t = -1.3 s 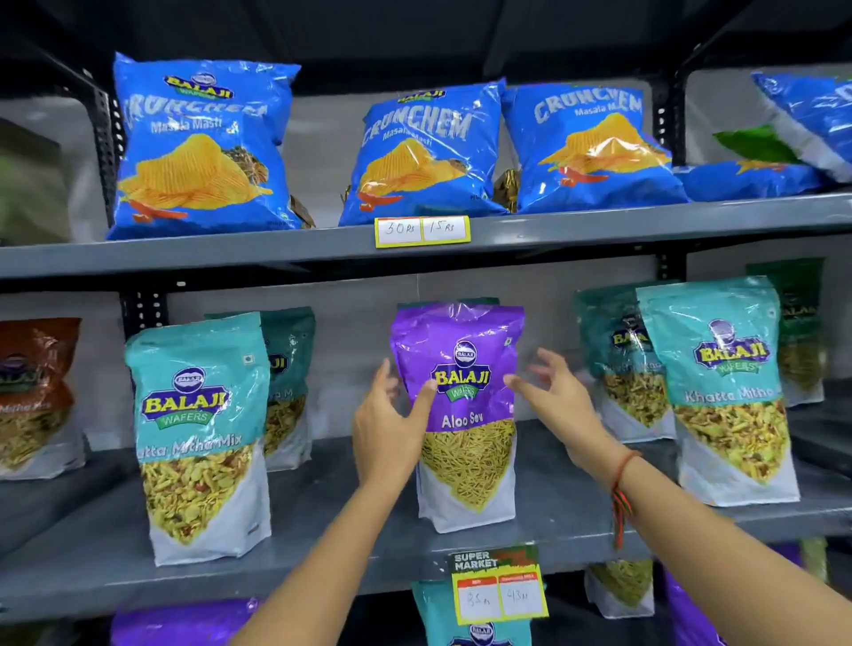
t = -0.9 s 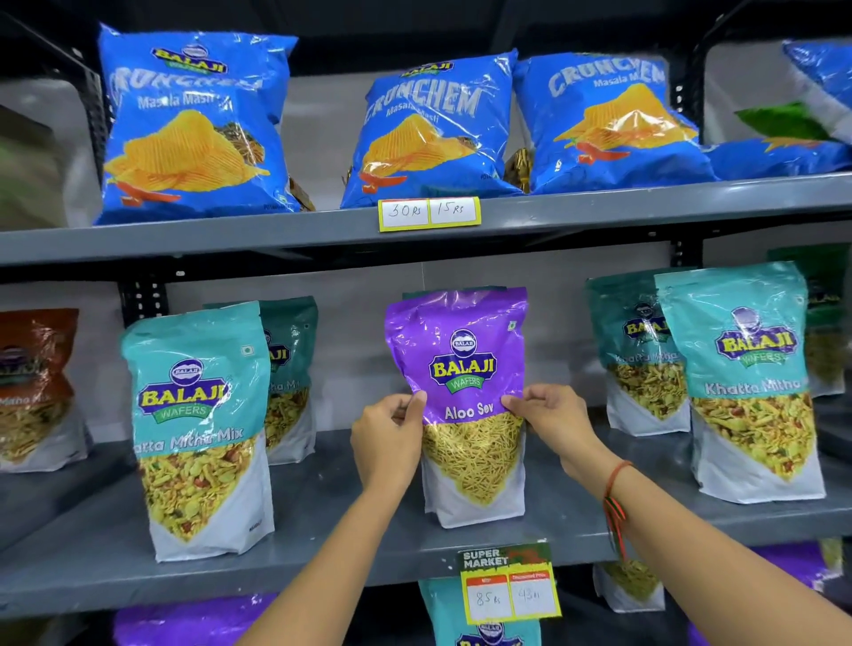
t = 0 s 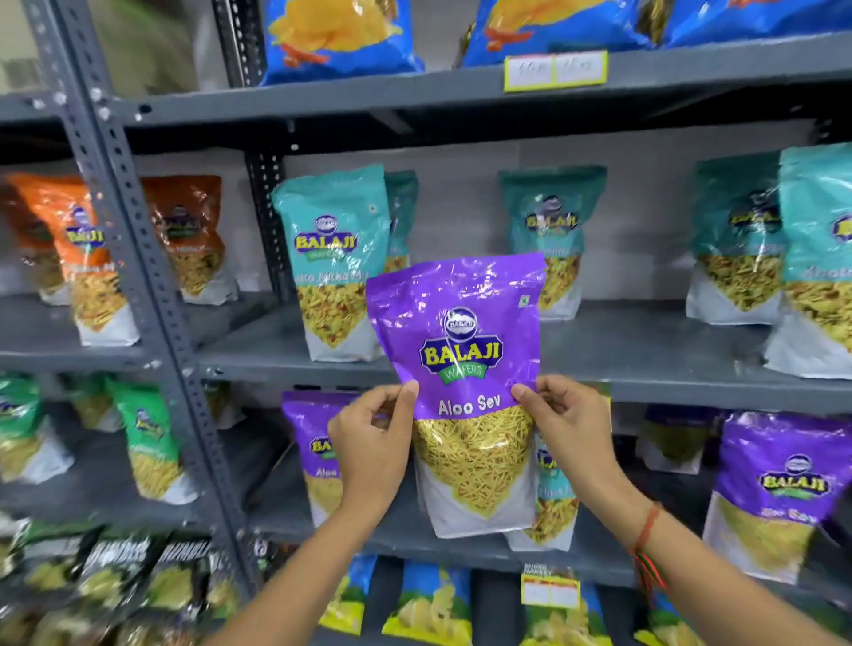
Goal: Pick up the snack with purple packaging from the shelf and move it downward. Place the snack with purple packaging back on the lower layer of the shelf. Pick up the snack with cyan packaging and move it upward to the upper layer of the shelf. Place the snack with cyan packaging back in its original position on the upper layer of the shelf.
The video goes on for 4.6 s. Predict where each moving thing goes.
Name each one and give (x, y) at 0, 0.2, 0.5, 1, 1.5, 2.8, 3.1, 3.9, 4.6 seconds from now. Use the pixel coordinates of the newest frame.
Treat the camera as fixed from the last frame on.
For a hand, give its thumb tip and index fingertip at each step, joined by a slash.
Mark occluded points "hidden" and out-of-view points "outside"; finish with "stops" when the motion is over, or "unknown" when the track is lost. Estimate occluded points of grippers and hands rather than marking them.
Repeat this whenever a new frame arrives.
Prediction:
purple Aloo Sev snack pouch: (466, 397) (442, 466) (429, 474) (427, 462) stops
cyan Khatta Mitha snack pouch: (551, 486) (551, 486) (551, 486) (551, 486) (551, 486) (566, 536) (569, 403) (536, 280) (535, 278)
left hand: (409, 384)/(413, 401) (395, 457)/(396, 476) (392, 472)/(392, 493) (395, 466)/(394, 472) (458, 481)/(452, 478) (529, 508)/(502, 544) (523, 372)/(495, 415) (507, 240)/(508, 258) (522, 353)/(502, 319)
right hand: (516, 387)/(517, 400) (482, 460)/(495, 474) (460, 479)/(465, 492) (458, 478)/(459, 484) (522, 510)/(522, 505) (602, 518)/(632, 560) (627, 378)/(623, 401) (582, 249)/(580, 268) (545, 358)/(551, 311)

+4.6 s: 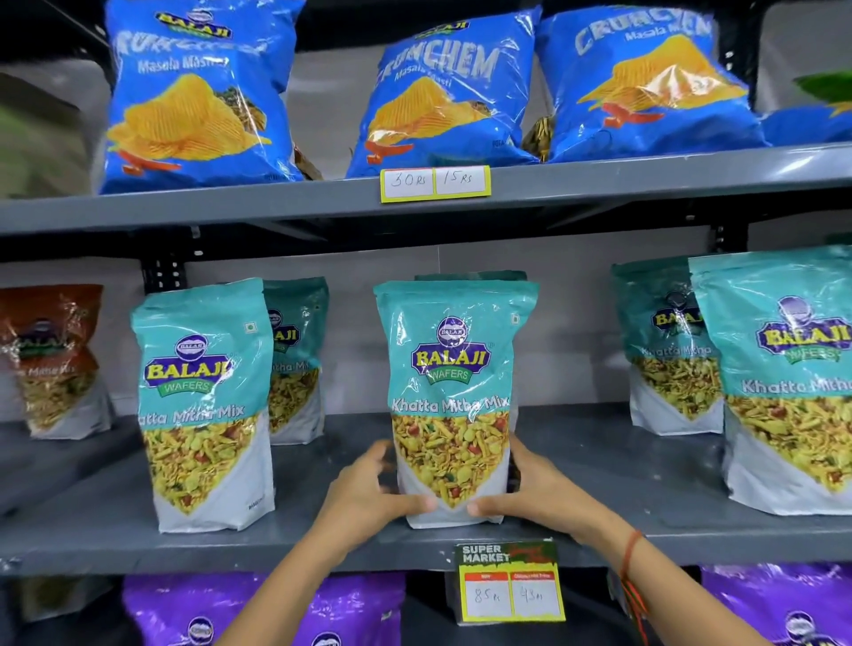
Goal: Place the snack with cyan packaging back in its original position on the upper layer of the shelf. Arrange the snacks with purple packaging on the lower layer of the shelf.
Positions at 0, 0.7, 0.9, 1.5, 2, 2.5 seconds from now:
purple Aloo Sev snack pouch: (349, 619) (349, 619) (349, 619) (349, 619) outside outside
cyan Khatta Mitha snack pouch: (453, 402) (498, 392) stops
left hand: (436, 512)/(413, 460) (482, 499)/(447, 445) (446, 490)/(412, 449) outside outside outside
right hand: (469, 513)/(475, 442) (512, 507)/(526, 434) (526, 476)/(569, 422) outside outside outside

